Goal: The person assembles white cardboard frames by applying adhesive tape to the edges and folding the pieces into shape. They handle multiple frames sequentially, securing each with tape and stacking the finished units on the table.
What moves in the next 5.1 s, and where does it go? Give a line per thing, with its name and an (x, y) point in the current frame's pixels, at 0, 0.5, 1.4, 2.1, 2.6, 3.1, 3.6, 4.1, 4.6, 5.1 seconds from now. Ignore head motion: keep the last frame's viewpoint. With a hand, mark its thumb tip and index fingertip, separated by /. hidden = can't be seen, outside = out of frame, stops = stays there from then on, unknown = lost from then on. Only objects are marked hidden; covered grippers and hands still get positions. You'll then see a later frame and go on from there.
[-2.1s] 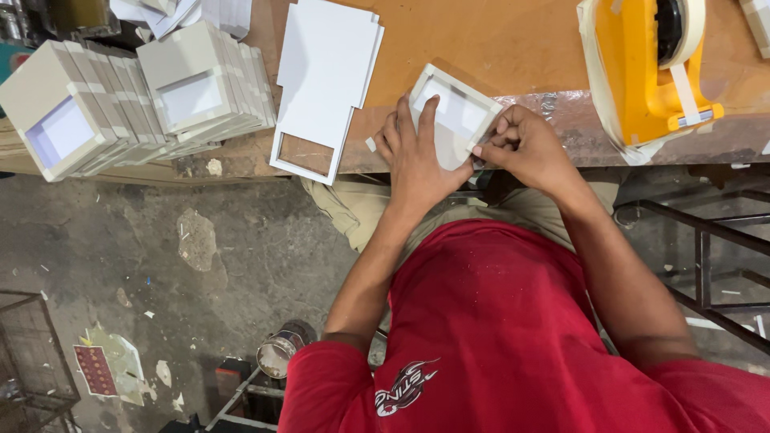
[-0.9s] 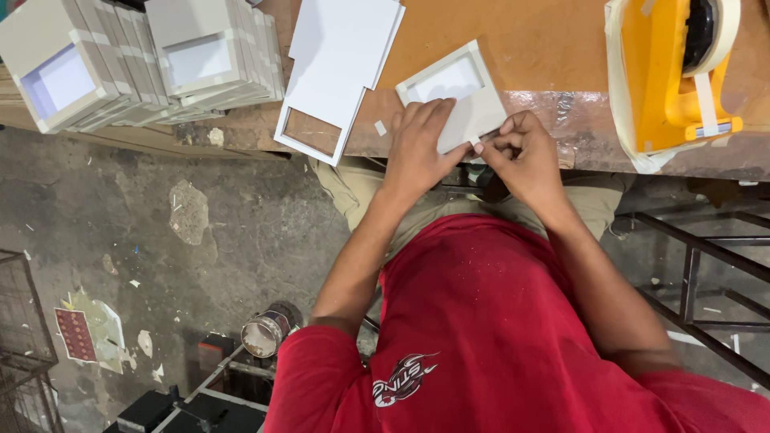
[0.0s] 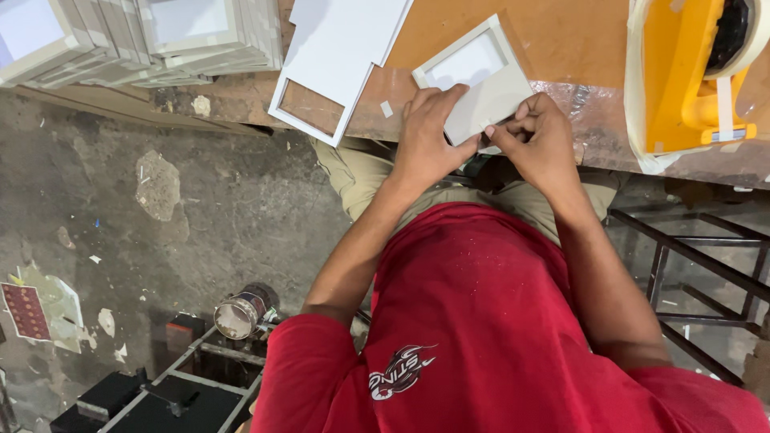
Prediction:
grey cardboard box frame with window: (474, 82) (483, 77) (511, 151) (496, 80) (496, 80) (496, 80) (496, 80) (496, 80) (482, 66) (479, 66)
left hand: (473, 139)/(462, 88) (476, 148)/(475, 43) (467, 209)/(497, 106) (443, 87)/(464, 49) (414, 101)/(418, 69) (428, 103)/(430, 78) (448, 113)/(442, 91) (514, 137)/(513, 123) (505, 115)/(505, 114) (488, 118)/(482, 101)
right hand: (492, 127)/(518, 119) (492, 124)/(517, 122) (554, 141)/(563, 121) (730, 112)/outside (768, 155)/outside (753, 113)/(760, 118) (752, 196)/(747, 193) (533, 137)/(528, 130) (520, 111)/(526, 107) (509, 109)/(519, 113)

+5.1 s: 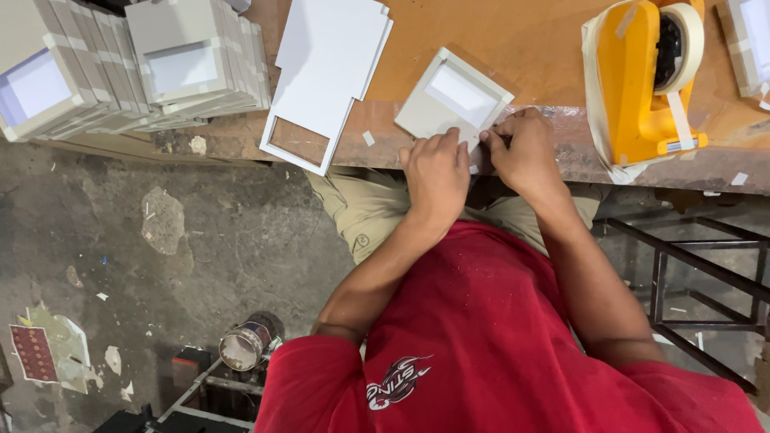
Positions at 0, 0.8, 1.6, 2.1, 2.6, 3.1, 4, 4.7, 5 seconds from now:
left hand: (466, 146)/(459, 131) (478, 160)/(457, 77) (476, 151)/(476, 123) (470, 134)/(470, 136) (467, 136)/(467, 138) (473, 149)/(471, 139) (467, 164)/(475, 138) (477, 146)/(476, 141) (477, 145)/(476, 141)
right hand: (486, 135)/(496, 139) (486, 141)/(491, 138) (490, 146)/(495, 138) (488, 157)/(493, 147) (484, 150)/(489, 143) (484, 153)/(490, 145) (485, 152)/(485, 144) (491, 160)/(492, 146) (485, 149)/(493, 143)

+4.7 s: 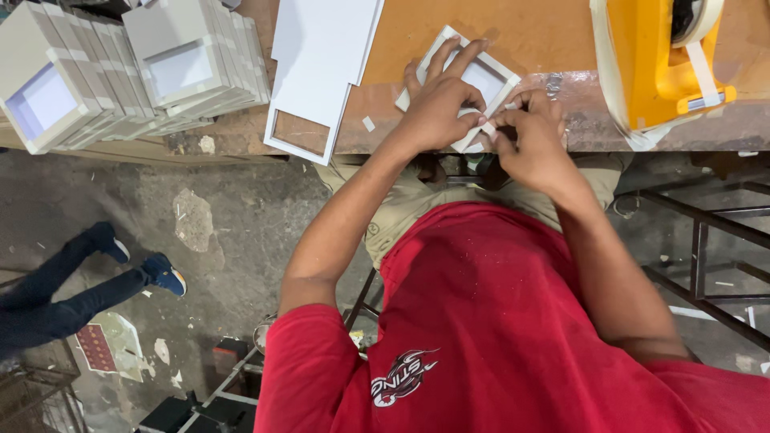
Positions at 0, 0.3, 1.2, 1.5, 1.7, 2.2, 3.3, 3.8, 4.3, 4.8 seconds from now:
grey cardboard box frame with window: (458, 87) (458, 86) (462, 81) (461, 83) (460, 80) (500, 126) (435, 93) (442, 97) (423, 94) (425, 96)
left hand: (479, 125)/(478, 119) (479, 124)/(478, 119) (480, 142)/(483, 46) (474, 143)/(461, 44) (480, 136)/(454, 34) (502, 199)/(474, 96) (398, 93)/(424, 61) (416, 86)/(408, 41) (441, 116)/(439, 121) (462, 110)/(465, 118)
right hand: (495, 139)/(496, 123) (488, 127)/(497, 120) (490, 127)/(495, 117) (489, 128)/(495, 118) (487, 127)/(492, 117) (496, 134)/(497, 108) (544, 106)/(559, 81) (507, 66)/(507, 61) (483, 98)/(489, 53) (476, 95)/(480, 53)

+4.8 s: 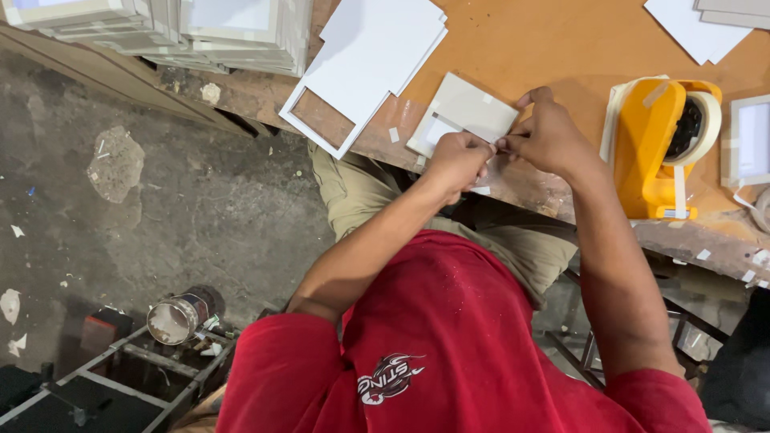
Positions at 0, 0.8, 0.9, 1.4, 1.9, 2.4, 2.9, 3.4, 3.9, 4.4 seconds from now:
grey cardboard box frame with window: (463, 123) (457, 116) (457, 116) (460, 117) (463, 116) (461, 118) (475, 134) (533, 122) (542, 125) (540, 126)
left hand: (492, 147)/(491, 154) (483, 134)/(480, 150) (482, 136)/(479, 152) (483, 139)/(480, 157) (482, 140)/(475, 157) (479, 141)/(472, 156) (471, 123)/(519, 77) (509, 133)/(538, 108) (500, 140)/(525, 120) (502, 136)/(524, 119)
right hand: (510, 138)/(524, 106) (501, 145)/(519, 123) (500, 146)/(515, 131) (494, 152)/(493, 160) (496, 153)/(492, 162) (493, 154)/(491, 161) (505, 139)/(509, 127) (558, 152)/(551, 129) (552, 159)/(546, 134) (561, 137)/(564, 120)

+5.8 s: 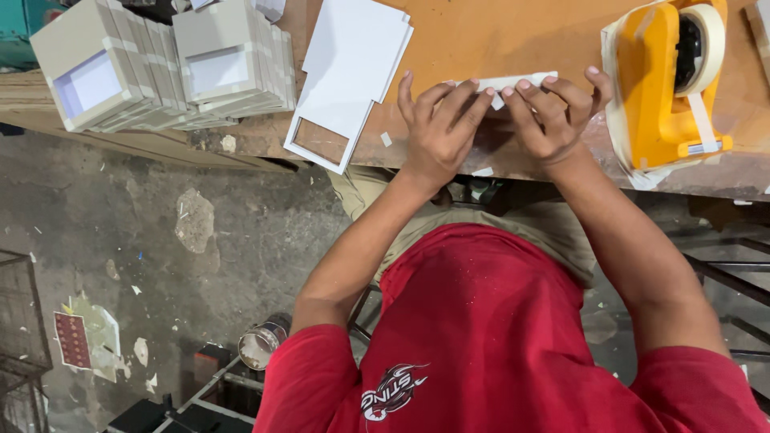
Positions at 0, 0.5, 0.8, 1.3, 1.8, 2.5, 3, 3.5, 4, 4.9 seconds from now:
grey cardboard box frame with window: (503, 88) (501, 95) (497, 97) (490, 105) (491, 106) (497, 79) (258, 64) (224, 44) stops
left hand: (475, 112)/(490, 88) (476, 114)/(488, 101) (476, 113)/(487, 97) (487, 110)/(476, 91) (486, 107)/(482, 89) (443, 119)/(440, 99) (226, 117)/(236, 116) (196, 113)/(218, 126) (305, 148)/(296, 140) (306, 133)/(287, 126)
right hand: (513, 98)/(511, 95) (506, 97)/(512, 98) (500, 103)/(513, 95) (505, 106)/(508, 104) (500, 115)/(509, 114) (563, 83)/(587, 79) (484, 112)/(500, 87) (474, 150)/(479, 133) (379, 49)/(389, 3) (384, 67)/(401, 38)

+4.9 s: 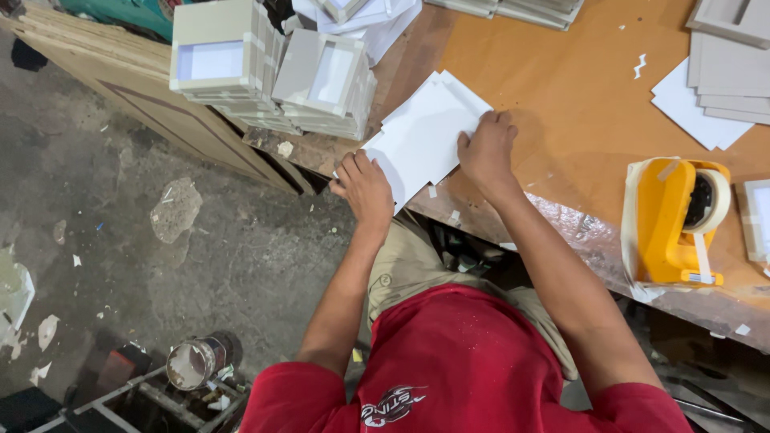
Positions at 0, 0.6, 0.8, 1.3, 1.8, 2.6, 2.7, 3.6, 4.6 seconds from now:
white die-cut cardboard blank with window: (417, 142) (530, 199) (533, 206) (536, 209) (533, 211) (532, 201) (531, 201) (532, 206) (528, 212)
left hand: (376, 164)/(362, 153) (479, 185)/(478, 165) (555, 178)/(549, 146) (569, 174)/(561, 149) (562, 166)/(556, 163) (556, 173)/(567, 167) (556, 174)/(566, 168) (552, 173)/(561, 163) (560, 174)/(561, 168)
right hand: (464, 136)/(485, 119) (593, 196)/(603, 191) (604, 208)/(612, 205) (609, 205)/(610, 204) (605, 208)/(611, 205) (614, 210)/(618, 199) (614, 210)/(617, 199) (609, 223)/(621, 211) (749, 282)/(748, 281)

